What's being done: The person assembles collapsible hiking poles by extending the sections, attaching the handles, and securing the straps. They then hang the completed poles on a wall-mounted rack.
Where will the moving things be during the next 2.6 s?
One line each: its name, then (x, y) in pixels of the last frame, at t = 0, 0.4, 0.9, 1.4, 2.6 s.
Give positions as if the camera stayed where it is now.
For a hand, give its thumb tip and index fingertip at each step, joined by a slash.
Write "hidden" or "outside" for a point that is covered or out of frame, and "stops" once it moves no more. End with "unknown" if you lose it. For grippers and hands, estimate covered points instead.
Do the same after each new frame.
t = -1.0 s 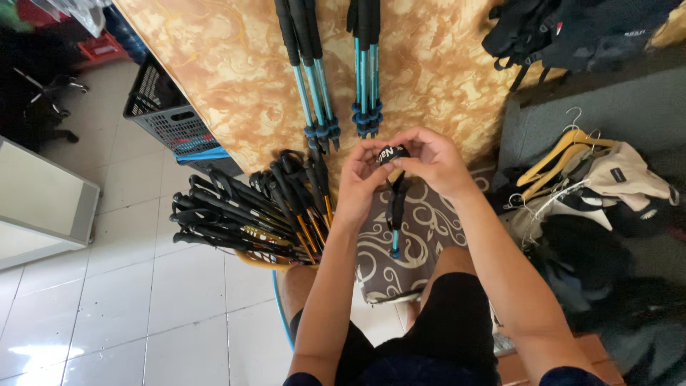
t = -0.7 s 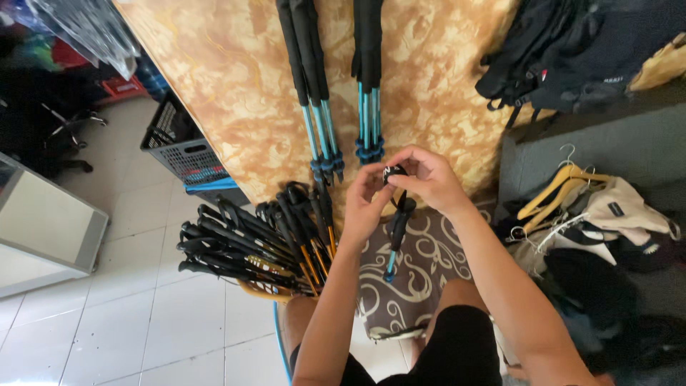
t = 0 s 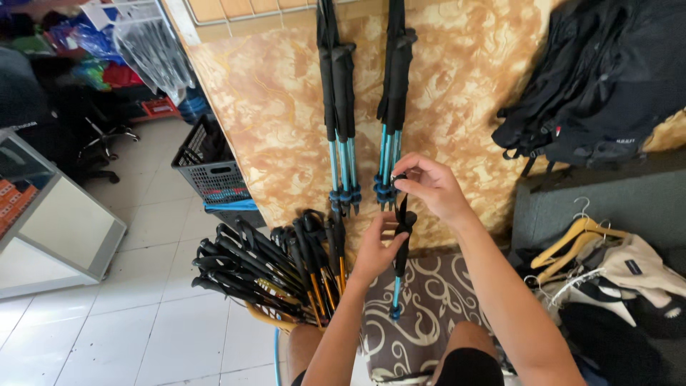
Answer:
blue hiking pole with black handle: (400, 268) (388, 261) (374, 264) (359, 234) (341, 142)
left hand: (409, 234)/(399, 219) (398, 232)/(388, 216) (385, 225)/(373, 209) (364, 189)/(348, 160) (343, 73)/(317, 15)
right hand: (393, 184)/(392, 173) (382, 172)/(376, 162) (362, 163)/(357, 152) (347, 109)/(348, 97) outside

